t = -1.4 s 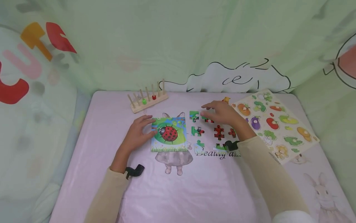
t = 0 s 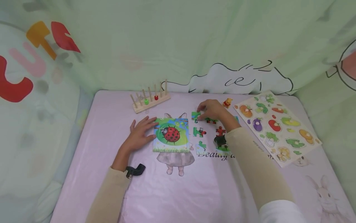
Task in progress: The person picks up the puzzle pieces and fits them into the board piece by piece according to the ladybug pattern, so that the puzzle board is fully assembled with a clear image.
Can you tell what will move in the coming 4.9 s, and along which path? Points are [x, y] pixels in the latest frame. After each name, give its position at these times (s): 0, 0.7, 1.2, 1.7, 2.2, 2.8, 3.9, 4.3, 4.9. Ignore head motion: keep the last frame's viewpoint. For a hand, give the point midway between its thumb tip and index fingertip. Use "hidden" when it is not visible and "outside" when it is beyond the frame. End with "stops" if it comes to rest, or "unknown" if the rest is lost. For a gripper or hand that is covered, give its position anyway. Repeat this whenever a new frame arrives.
green corner puzzle piece: [196, 116] [196, 116] [191, 115] [183, 119] [175, 121] [168, 124] [164, 123] stops
right hand: [206, 115] [208, 114] [203, 112] [193, 115] [187, 118] [181, 122] stops

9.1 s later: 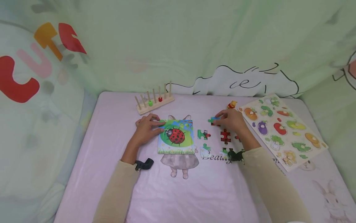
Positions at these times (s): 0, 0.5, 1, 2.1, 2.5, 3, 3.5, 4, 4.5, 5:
blue, green and red edge puzzle piece: [214, 121] [214, 121] [215, 121] [212, 121] [206, 120] [194, 120] [185, 121] [179, 124] stops
right hand: [223, 119] [222, 121] [222, 120] [221, 119] [214, 117] [205, 117] [197, 120] [192, 122] [190, 124] [190, 125]

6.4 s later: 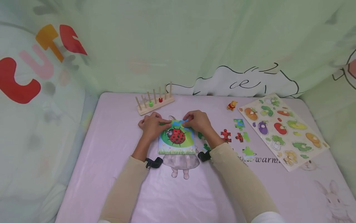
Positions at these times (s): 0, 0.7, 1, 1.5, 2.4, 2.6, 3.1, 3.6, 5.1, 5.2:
right hand: [192, 122] [190, 124] [190, 125] [190, 124] [190, 125] [190, 125] [191, 124] [202, 120] [247, 122] [247, 122]

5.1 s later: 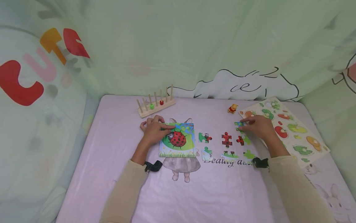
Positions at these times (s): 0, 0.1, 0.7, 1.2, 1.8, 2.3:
blue and green corner puzzle piece: [239, 126] [239, 126] [239, 126] [240, 126] [238, 124] [224, 122]
right hand: [248, 125] [248, 125] [247, 125] [248, 125] [247, 119] [234, 118]

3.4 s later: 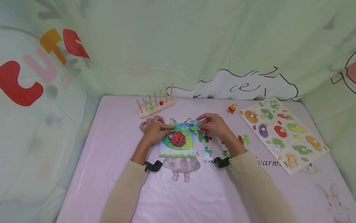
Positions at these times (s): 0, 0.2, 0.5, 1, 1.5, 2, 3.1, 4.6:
blue and green corner puzzle piece: [195, 126] [191, 127] [188, 128] stops
right hand: [206, 123] [202, 124] [200, 126] stops

